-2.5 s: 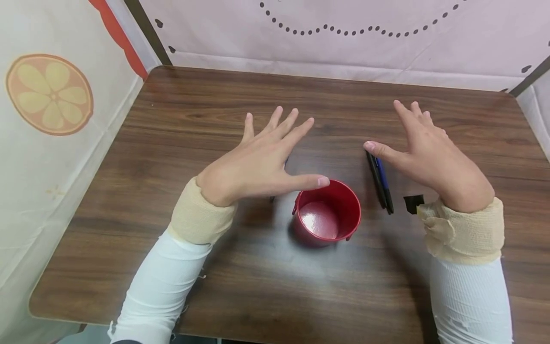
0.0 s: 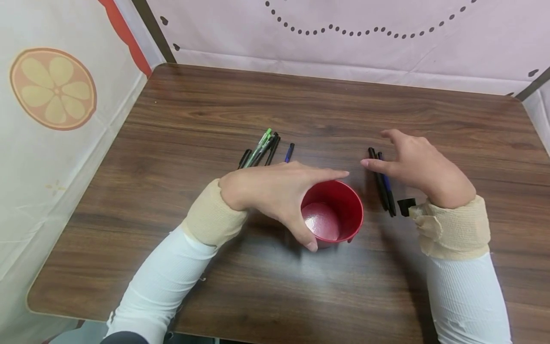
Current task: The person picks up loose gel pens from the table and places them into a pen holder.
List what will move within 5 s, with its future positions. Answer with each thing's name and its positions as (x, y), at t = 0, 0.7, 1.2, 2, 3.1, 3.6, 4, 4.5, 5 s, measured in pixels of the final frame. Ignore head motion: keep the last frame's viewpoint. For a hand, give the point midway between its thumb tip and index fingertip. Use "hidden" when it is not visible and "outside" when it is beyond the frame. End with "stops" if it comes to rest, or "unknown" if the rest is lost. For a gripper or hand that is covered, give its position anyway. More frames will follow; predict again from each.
black gel pen: (378, 180) (378, 180) (378, 180) (378, 180) (375, 175) (376, 171) (377, 169) (379, 161) (380, 159)
left hand: (323, 209) (321, 218) (320, 218) stops
right hand: (360, 149) (357, 155) (355, 159) (358, 166) (359, 161) (358, 155) (359, 149) (361, 141) (364, 138)

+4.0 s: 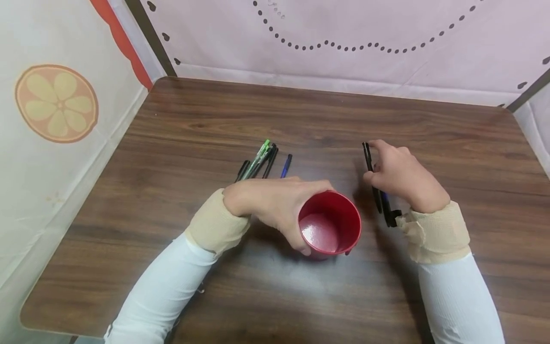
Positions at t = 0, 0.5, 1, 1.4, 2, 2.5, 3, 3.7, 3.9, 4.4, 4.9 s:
black gel pen: (373, 178) (374, 171) (375, 168) (376, 166) (376, 161) (376, 158) (375, 155) (375, 152) stops
right hand: (356, 158) (357, 151) (360, 148) (362, 143) (363, 138) (364, 135) (366, 131) (368, 128) stops

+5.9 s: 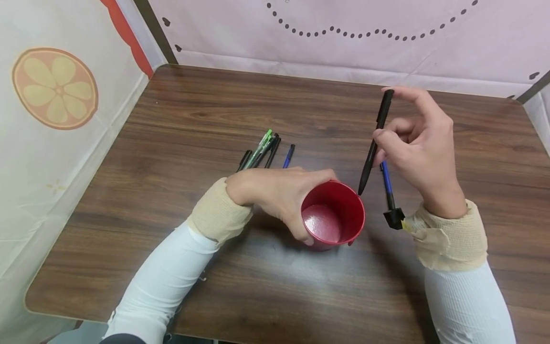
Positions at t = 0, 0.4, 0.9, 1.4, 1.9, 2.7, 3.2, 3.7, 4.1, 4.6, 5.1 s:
black gel pen: (375, 141) (371, 145) (364, 158) (327, 225) stops
right hand: (369, 114) (366, 118) (360, 126) (354, 131) (353, 131) (350, 137) (349, 139) (351, 140) (352, 142) (353, 146) (354, 148)

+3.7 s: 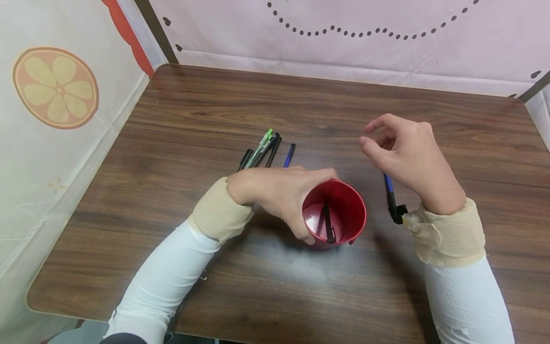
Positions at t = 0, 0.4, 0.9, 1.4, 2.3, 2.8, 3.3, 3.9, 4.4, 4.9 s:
right hand: (352, 139) (352, 141) (353, 145) (355, 148) (361, 156) (364, 158) (368, 164) (368, 172) (375, 171) (371, 164)

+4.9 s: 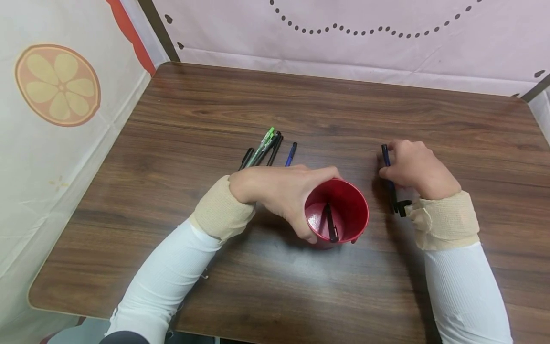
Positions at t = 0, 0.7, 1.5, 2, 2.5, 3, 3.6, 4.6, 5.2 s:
blue gel pen with black grip: (390, 179) (391, 172) (390, 166) (389, 162) (388, 159) (387, 154) (388, 149) (388, 144) (387, 141)
right hand: (372, 163) (373, 153) (373, 147) (374, 143) (376, 138) (377, 134) (380, 130) (381, 125) (382, 124)

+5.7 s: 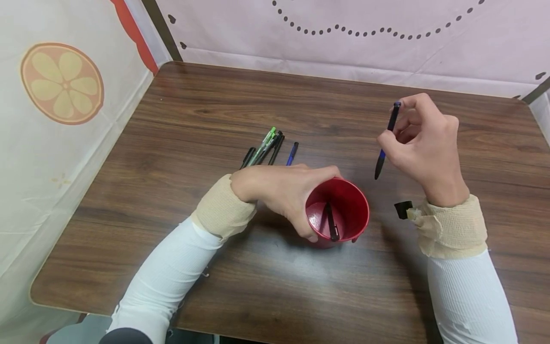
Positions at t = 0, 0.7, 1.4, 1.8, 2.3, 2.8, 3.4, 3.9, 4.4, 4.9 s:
blue gel pen with black grip: (387, 140) (386, 140) (386, 143) (387, 144) (389, 146) (383, 151) (375, 158) (362, 166) (335, 223) (335, 223)
right hand: (381, 122) (381, 121) (380, 122) (382, 122) (384, 123) (381, 129) (373, 139) (353, 154) (350, 167) (338, 167)

